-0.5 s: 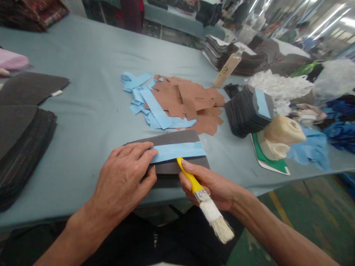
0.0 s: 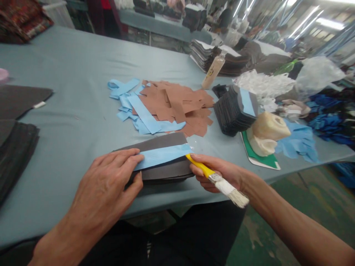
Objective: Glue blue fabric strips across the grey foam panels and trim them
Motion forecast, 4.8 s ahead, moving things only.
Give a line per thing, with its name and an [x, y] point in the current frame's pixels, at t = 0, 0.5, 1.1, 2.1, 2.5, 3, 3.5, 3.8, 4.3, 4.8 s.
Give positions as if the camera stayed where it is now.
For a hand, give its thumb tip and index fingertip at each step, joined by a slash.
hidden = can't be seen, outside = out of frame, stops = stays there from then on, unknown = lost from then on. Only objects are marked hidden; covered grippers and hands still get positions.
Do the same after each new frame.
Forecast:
yellow-handled glue brush: [216, 180] [216, 180] [235, 186] [208, 144] [203, 144] stops
blue fabric strip: [146, 159] [154, 157] [154, 156] [154, 156] [152, 159] stops
left hand: [138, 171]/[144, 159] [173, 160]/[175, 153] [174, 151]/[175, 155] [173, 154]/[176, 159] [173, 155]/[176, 160] [174, 156]/[178, 149] [175, 155]/[177, 148] [176, 153]/[178, 142] stops
right hand: [186, 155]/[200, 175] [187, 153]/[201, 175] [225, 154]/[224, 178] [190, 135]/[198, 146] [186, 138]/[194, 145] [189, 146]/[193, 146] stops

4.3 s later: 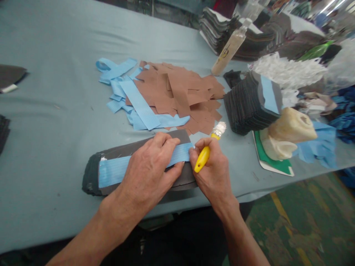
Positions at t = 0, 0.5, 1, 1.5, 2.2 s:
yellow-handled glue brush: [210, 146] [210, 147] [221, 145] [216, 141] [208, 158]
left hand: [176, 159]/[179, 145] [177, 159]/[181, 145] [174, 157]/[180, 144] [174, 157]/[179, 144] [96, 168]/[101, 152]
right hand: [193, 150]/[196, 147] [193, 149]/[197, 146] [197, 143]/[206, 142] [195, 141]/[205, 139] [185, 160]/[196, 154]

